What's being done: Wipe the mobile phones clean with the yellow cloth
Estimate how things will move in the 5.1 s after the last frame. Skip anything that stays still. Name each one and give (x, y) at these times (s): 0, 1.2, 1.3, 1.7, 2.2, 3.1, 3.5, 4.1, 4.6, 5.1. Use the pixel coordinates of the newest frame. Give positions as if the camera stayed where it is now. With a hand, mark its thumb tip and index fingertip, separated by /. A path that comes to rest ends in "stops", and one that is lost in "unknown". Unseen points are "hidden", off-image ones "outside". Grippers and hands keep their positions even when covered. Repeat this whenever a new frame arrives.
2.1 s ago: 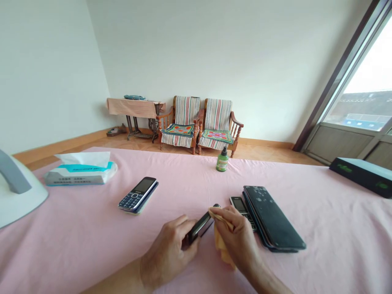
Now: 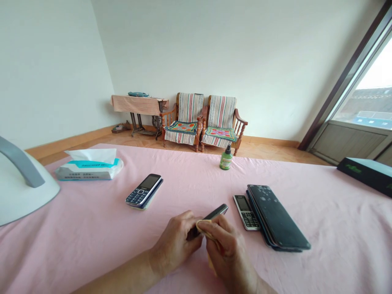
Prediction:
black mobile phone: (209, 219) (208, 222) (209, 221) (207, 222) (206, 221) (208, 220) (200, 215) (201, 217) (204, 218) (206, 217)
yellow cloth: (209, 237) (229, 218) (232, 220) (228, 224) (223, 227) (232, 229) (220, 231) (216, 224) (215, 218) (210, 222)
left hand: (201, 236)/(206, 239) (201, 232)/(204, 240) (201, 233)/(204, 240) (201, 233)/(207, 236) (201, 233)/(204, 238) (201, 233)/(205, 238) (200, 218)/(202, 212) (203, 219)/(208, 208) (205, 223)/(210, 210) (205, 224)/(210, 210)
right hand: (211, 234)/(196, 226) (231, 218)/(219, 209) (231, 218)/(219, 207) (227, 221)/(215, 211) (223, 227)/(210, 217) (230, 215)/(219, 207) (218, 220)/(209, 212) (222, 226)/(212, 210) (219, 233)/(208, 216) (219, 233)/(207, 221)

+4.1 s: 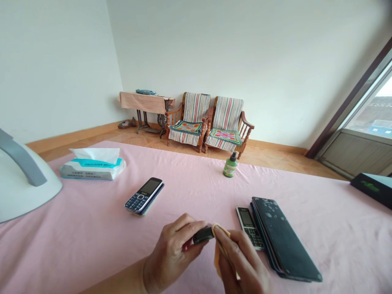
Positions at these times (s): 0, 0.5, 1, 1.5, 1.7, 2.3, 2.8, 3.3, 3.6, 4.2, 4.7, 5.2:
black mobile phone: (203, 234) (206, 236) (207, 234) (208, 233) (208, 234) (208, 233) (208, 233) (206, 235) (202, 225) (209, 233) stops
yellow cloth: (219, 247) (218, 240) (212, 243) (214, 244) (217, 241) (218, 242) (216, 245) (219, 245) (223, 246) (204, 241) (227, 245) (224, 249)
left hand: (205, 237)/(211, 225) (206, 241)/(213, 227) (206, 242)/(213, 226) (206, 243)/(213, 230) (205, 243)/(213, 230) (206, 244)/(213, 229) (206, 243)/(213, 229) (206, 244)/(213, 230) (203, 230)/(207, 218) (206, 241)/(210, 224) (203, 242)/(212, 226) (194, 258)/(217, 231)
right hand: (225, 249)/(215, 230) (221, 257)/(211, 238) (222, 255)/(209, 242) (221, 256)/(209, 244) (223, 255)/(211, 246) (224, 256)/(210, 246) (223, 256)/(209, 245) (224, 251)/(211, 234) (226, 254)/(213, 237) (211, 263)/(199, 241) (227, 244)/(216, 225) (225, 241)/(211, 237)

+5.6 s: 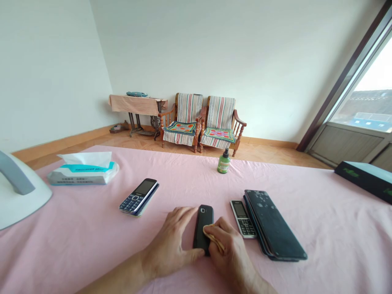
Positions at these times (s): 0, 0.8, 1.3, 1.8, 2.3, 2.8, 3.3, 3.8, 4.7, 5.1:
black mobile phone: (203, 229) (197, 234) (198, 233) (198, 233) (198, 236) stops
yellow cloth: (214, 239) (199, 245) (203, 244) (207, 238) (199, 218) (203, 220) (198, 216) (198, 217) (201, 215) (203, 220)
left hand: (201, 255)/(202, 210) (199, 271)/(204, 214) (196, 272)/(201, 213) (197, 271)/(198, 210) stops
right hand: (218, 246)/(204, 242) (212, 256)/(197, 262) (213, 251)/(194, 251) (215, 248)/(198, 243) (204, 221)/(193, 222) stops

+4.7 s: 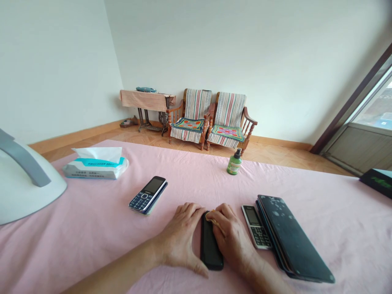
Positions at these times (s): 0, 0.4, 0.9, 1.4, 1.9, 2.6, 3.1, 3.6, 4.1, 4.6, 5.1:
black mobile phone: (210, 243) (210, 243) (209, 243) (209, 242) (209, 242) (209, 242) (212, 240) (207, 241) (207, 240) (206, 239) (204, 234)
yellow cloth: (211, 219) (213, 224) (210, 221) (209, 219) (209, 221) (210, 221) (221, 222) (209, 230) (208, 221) stops
left hand: (210, 280)/(211, 217) (210, 279)/(211, 218) (212, 280)/(212, 218) (211, 279)/(211, 218) (210, 275)/(211, 216) (208, 277)/(211, 216) (209, 277)/(210, 213) (209, 273)/(209, 216) (208, 274)/(209, 216) (204, 273)/(209, 215) (203, 269)/(209, 218)

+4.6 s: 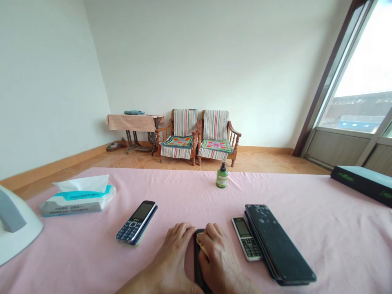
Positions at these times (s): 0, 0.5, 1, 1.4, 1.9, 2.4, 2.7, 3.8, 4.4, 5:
left hand: outside/(201, 234) outside/(201, 238) (192, 288)/(199, 239) (194, 289)/(199, 240) outside/(201, 242) outside/(201, 242) outside/(201, 240) outside/(202, 240) stops
right hand: (207, 249)/(198, 250) (208, 247)/(195, 244) (208, 244)/(195, 242) (207, 243)/(197, 247) (204, 238)/(196, 246) (205, 239)/(197, 245) (209, 241)/(201, 245) (211, 242)/(203, 246) (208, 240)/(198, 245) (209, 244)/(197, 248)

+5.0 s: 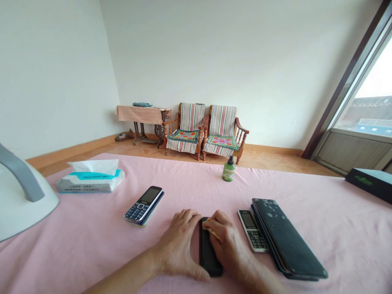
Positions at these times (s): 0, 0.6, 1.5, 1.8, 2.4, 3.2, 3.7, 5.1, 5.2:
yellow cloth: (207, 227) (209, 226) (209, 231) (209, 228) (207, 223) (218, 226) (206, 233) (217, 225) (219, 236)
right hand: (214, 231)/(202, 233) (214, 228)/(202, 232) (216, 233)/(204, 234) (214, 230)/(204, 233) (214, 229)/(202, 230) (220, 226)/(209, 223) (212, 236)/(201, 236) (214, 221)/(208, 230) (217, 234)/(211, 246)

